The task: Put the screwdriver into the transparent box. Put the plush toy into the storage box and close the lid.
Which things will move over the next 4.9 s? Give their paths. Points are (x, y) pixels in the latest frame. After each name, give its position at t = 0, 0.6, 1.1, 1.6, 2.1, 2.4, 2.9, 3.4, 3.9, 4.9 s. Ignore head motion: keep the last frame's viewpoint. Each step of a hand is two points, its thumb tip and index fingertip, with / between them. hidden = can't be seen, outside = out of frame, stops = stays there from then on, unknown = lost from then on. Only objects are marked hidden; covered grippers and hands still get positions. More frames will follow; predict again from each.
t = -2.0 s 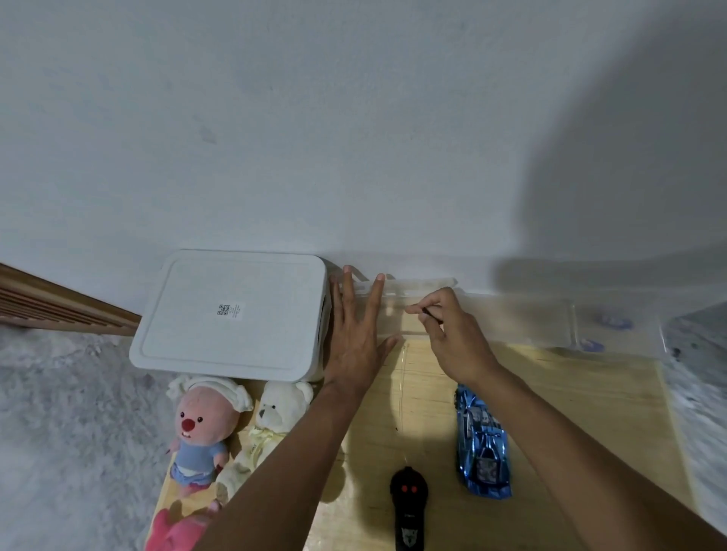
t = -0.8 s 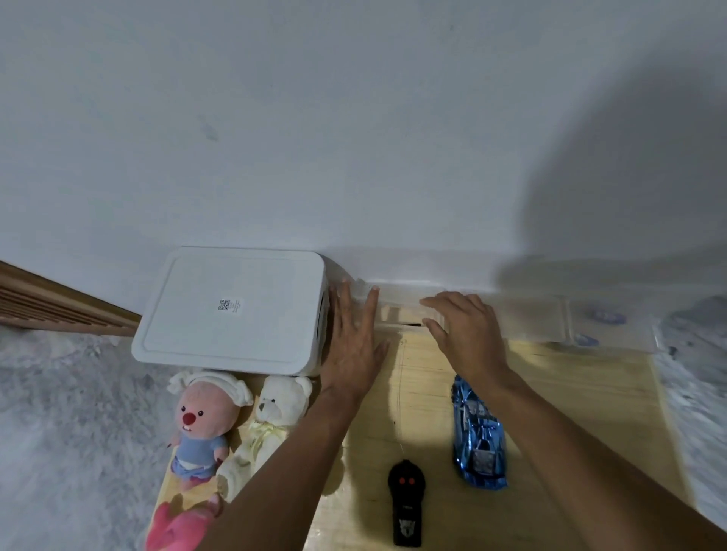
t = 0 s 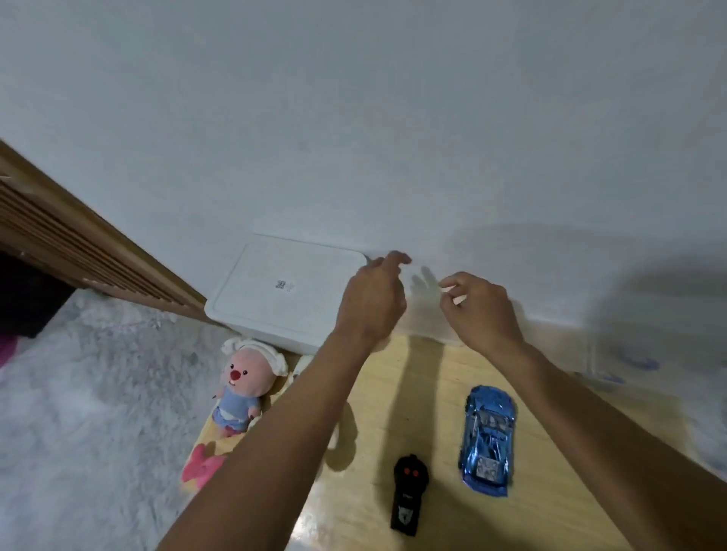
white storage box lid: (285, 286) (292, 287) (290, 287) (288, 283) (408, 312) (584, 455) outside (612, 539) stops
pink plush doll in blue outfit: (243, 387) (243, 387) (243, 387) (243, 387) (243, 387) (243, 387) (243, 387) (243, 387) (231, 370) (218, 321)
white teddy bear: (304, 369) (304, 369) (304, 369) (304, 369) (304, 369) (304, 369) (304, 369) (304, 369) (304, 369) (271, 318)
left hand: (388, 280)/(404, 258) (267, 302)/(261, 268) (268, 304)/(264, 268) (263, 300)/(258, 265) (375, 338)/(372, 281) (544, 474)/(549, 402) outside/(605, 501) (602, 505)/(608, 451) (284, 383)/(286, 363) (189, 343)/(172, 305)
right hand: (445, 295)/(438, 285) (309, 316)/(329, 278) (305, 313)/(330, 278) (288, 316)/(325, 277) (395, 352)/(444, 318) (572, 507)/(635, 493) outside (632, 549)/(654, 521) (304, 410)/(331, 379) (232, 350)/(269, 317)

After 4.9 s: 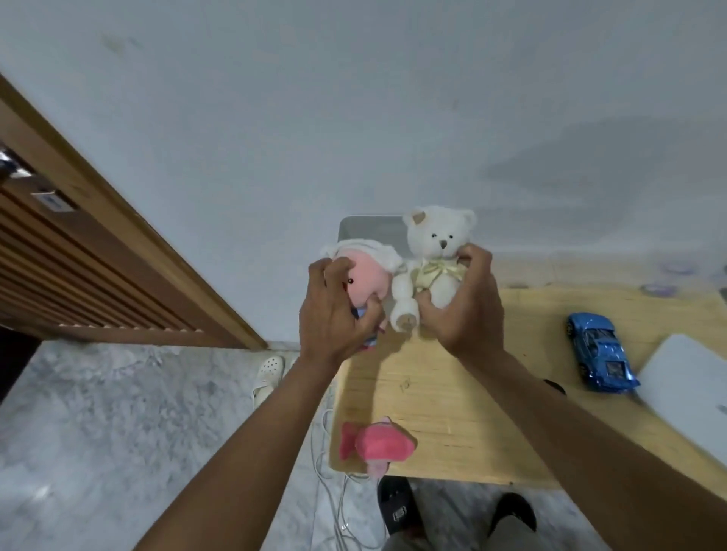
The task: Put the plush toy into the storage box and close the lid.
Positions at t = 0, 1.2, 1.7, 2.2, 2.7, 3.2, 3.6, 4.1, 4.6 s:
white storage box lid: (699, 398) (699, 398) (699, 398) (699, 398) (699, 398) (699, 398) (699, 398) (719, 414) (711, 412)
pink plush doll in blue outfit: (361, 289) (370, 258) (370, 258) (370, 258) (370, 258) (370, 258) (370, 258) (370, 258) hidden
white teddy bear: (434, 267) (417, 259) stops
bright pink plush fish: (379, 443) (379, 443) (386, 433) (416, 341) (397, 249) (397, 281) (379, 281) stops
black remote control with red buttons: (554, 389) (554, 389) (551, 406) (556, 341) (444, 265) (436, 274) (470, 280) stops
left hand: (373, 299)/(348, 267) (412, 274)/(409, 268) (393, 455)/(388, 421) (428, 365)/(414, 325) (397, 263)/(394, 233) (395, 276)/(386, 252) (522, 236)/(518, 229) (724, 405)/(717, 362) (718, 414)/(709, 369)
right hand: (421, 296)/(458, 256) (506, 294)/(504, 288) (545, 445)/(559, 407) (559, 367)/(569, 330) (461, 273)/(448, 253) (446, 256)/(443, 257) (611, 272)/(607, 266) outside outside

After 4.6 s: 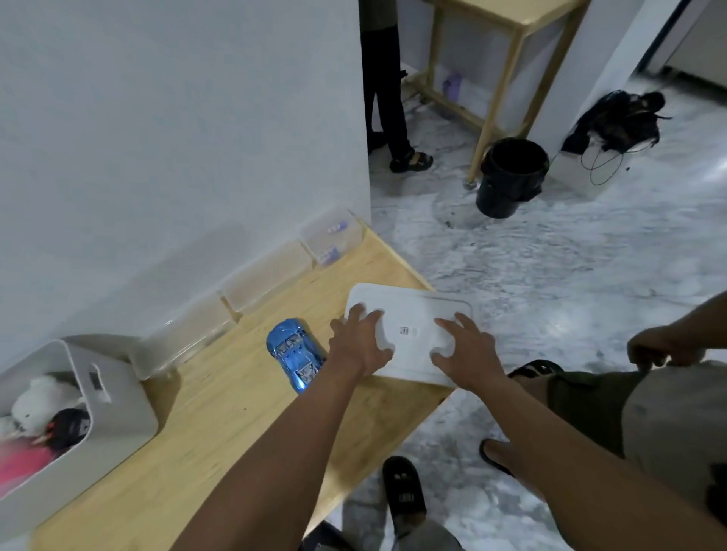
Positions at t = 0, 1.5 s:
white storage box lid: (409, 332) (88, 391)
left hand: (393, 348)/(379, 309) outside
right hand: (427, 355)/(436, 322) outside/(9, 402)

